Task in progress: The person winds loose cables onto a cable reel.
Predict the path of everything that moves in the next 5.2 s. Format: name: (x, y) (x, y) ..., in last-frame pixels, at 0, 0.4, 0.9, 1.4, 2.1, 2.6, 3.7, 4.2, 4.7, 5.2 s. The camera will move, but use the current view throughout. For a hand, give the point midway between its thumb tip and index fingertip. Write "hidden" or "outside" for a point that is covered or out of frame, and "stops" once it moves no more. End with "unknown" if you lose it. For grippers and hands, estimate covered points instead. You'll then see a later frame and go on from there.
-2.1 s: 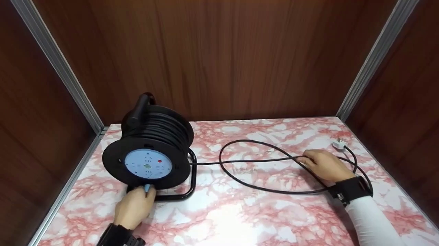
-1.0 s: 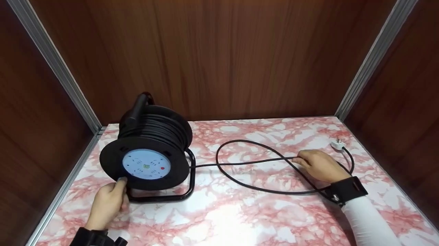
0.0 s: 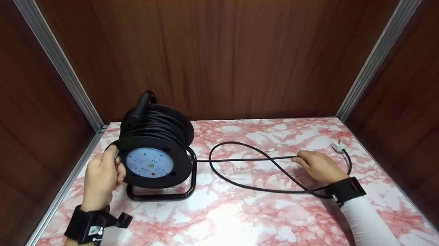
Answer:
black power cable with white plug: (274, 159) (274, 159) (272, 155) (270, 159) (269, 159) (269, 163) (273, 157) (275, 161) (280, 160) (284, 159)
left hand: (121, 152) (122, 151) (127, 149) (154, 146) (167, 151) (176, 158) (190, 174) (188, 180) (183, 184) (171, 188)
right hand: (299, 159) (297, 160) (304, 155) (297, 159) (294, 160) (287, 164) (302, 158) stops

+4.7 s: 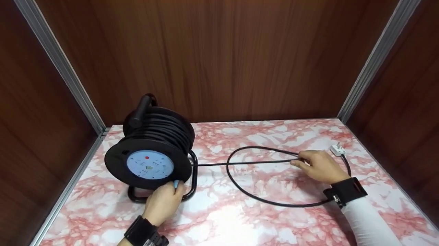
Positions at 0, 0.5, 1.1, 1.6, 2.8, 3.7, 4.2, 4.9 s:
black power cable with white plug: (280, 161) (284, 160) (292, 159) (295, 155) (296, 158) (293, 160) (292, 161) (289, 163)
left hand: (184, 185) (172, 190) (158, 191) (145, 190) (122, 177) (130, 152) (147, 148) (168, 154)
right hand: (299, 161) (300, 161) (304, 160) (307, 157) (305, 160) (301, 162) stops

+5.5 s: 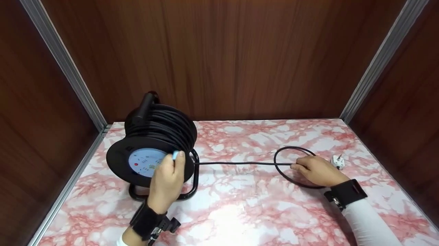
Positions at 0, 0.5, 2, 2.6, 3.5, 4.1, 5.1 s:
black power cable with white plug: (288, 164) (291, 160) (284, 158) (278, 161) (274, 166) (271, 167) (266, 168)
left hand: (183, 158) (191, 165) (183, 185) (170, 187) (140, 183) (126, 177) (126, 153)
right hand: (298, 167) (304, 162) (305, 159) (304, 163) (298, 168) stops

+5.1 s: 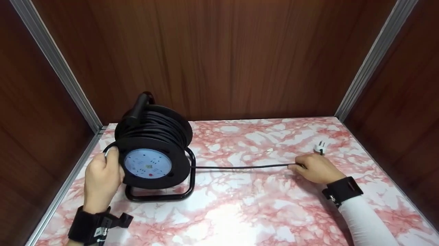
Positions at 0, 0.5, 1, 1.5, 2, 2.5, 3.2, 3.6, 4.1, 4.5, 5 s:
black power cable with white plug: (262, 167) (255, 162) (247, 162) (243, 167) (235, 171) (223, 169) (211, 167) (204, 168) (196, 169) (199, 169) (204, 169)
left hand: (120, 155) (138, 147) (167, 152) (181, 160) (190, 175) (181, 186) (160, 188) (146, 187) (134, 185) (129, 183) (125, 177)
right hand: (297, 165) (297, 162) (290, 163) (281, 171) (264, 175) (244, 174) (222, 171) (211, 173) (200, 174) stops

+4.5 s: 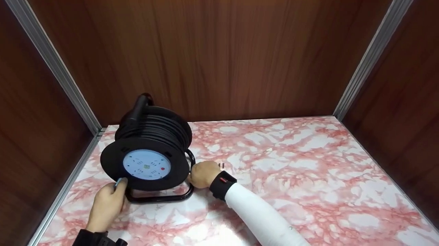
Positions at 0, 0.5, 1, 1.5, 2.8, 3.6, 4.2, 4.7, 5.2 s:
black power cable with white plug: (199, 170) (203, 170) (203, 169) (197, 161) (191, 160) (111, 135) (116, 133) (114, 126) (123, 116)
left hand: (129, 185) (125, 178) (125, 179) (121, 177) (116, 157) (161, 149) (184, 163) (189, 177) (183, 183)

